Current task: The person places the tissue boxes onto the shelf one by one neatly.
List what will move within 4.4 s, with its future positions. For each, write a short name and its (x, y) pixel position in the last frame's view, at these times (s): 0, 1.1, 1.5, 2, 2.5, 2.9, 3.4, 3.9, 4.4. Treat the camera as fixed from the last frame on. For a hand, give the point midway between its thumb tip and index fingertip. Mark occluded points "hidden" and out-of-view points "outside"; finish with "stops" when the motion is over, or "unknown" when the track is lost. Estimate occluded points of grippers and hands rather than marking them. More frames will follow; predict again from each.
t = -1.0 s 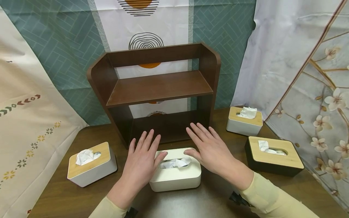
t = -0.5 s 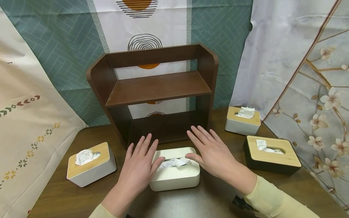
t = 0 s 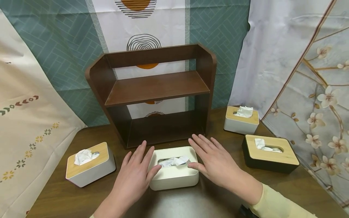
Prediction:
cream white tissue box: (173, 168) (173, 168) (172, 168) (173, 168) (172, 168) (173, 165) (175, 157) (176, 149) (178, 142)
left hand: (155, 158) (153, 169) (153, 171) (153, 172) (155, 173) (157, 171) (158, 164) (160, 156) (161, 148)
right hand: (187, 153) (189, 165) (188, 166) (188, 168) (188, 168) (189, 165) (191, 157) (192, 149) (192, 143)

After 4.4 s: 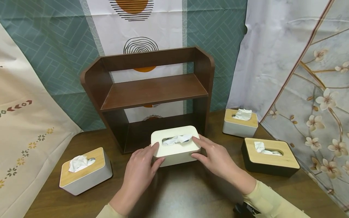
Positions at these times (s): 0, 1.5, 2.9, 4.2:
cream white tissue box: (176, 146) (177, 129) stops
left hand: (159, 153) (163, 134) (165, 131) (165, 130)
right hand: (191, 147) (190, 128) stops

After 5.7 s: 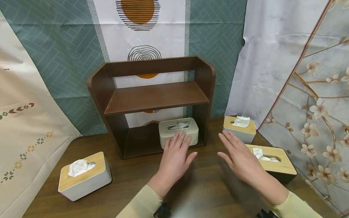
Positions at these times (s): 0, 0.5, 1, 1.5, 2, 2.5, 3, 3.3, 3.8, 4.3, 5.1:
black tissue box with wooden lid: (269, 163) (269, 163) (269, 163) (269, 163) (269, 163) (269, 163) (269, 163) (269, 163) (269, 163) (264, 161) (260, 161)
left hand: (192, 145) (204, 148) (214, 150) (224, 154) (233, 156) (240, 158) (246, 161) (249, 164) (251, 167) (253, 171) (251, 172)
right hand: (217, 145) (229, 146) (243, 146) (252, 147) (261, 148) (267, 149) (271, 152) (270, 154) (271, 158) (276, 159) (271, 165)

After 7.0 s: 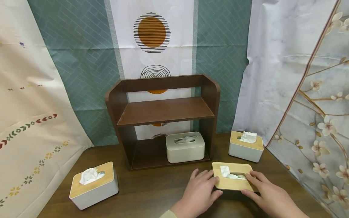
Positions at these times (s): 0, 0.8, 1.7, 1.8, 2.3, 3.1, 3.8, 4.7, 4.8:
black tissue box with wooden lid: (234, 180) (218, 181) (204, 183) (203, 183) (198, 182) (190, 180) (183, 180) stops
left hand: (218, 188) (203, 192) (189, 195) (188, 195) (182, 193) (173, 192) (167, 188) stops
right hand: (242, 183) (227, 185) (211, 186) (210, 186) (206, 185) (198, 183) stops

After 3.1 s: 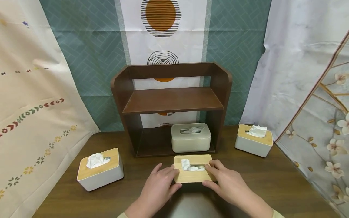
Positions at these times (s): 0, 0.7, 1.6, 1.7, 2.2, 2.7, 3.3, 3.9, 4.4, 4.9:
black tissue box with wooden lid: (194, 172) (187, 171) (187, 171) (187, 172) (181, 170) (170, 166) (160, 159) (155, 154) (154, 150) (155, 149)
left hand: (177, 183) (171, 179) (171, 180) (170, 180) (164, 177) (153, 173) (144, 166) (139, 159) (138, 156) (141, 154)
right hand: (202, 176) (199, 175) (201, 176) (201, 176) (194, 171) (184, 166) (174, 158) (168, 153) (166, 150) (167, 150)

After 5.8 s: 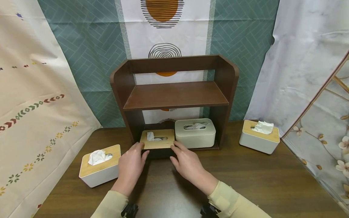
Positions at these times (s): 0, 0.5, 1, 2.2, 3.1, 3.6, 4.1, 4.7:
left hand: (144, 149) (144, 146) (144, 145) (144, 144) (138, 147) (122, 151) (107, 156) (91, 163)
right hand: (170, 152) (169, 151) (168, 150) (168, 149) (156, 149) (142, 154) (131, 158) (120, 164)

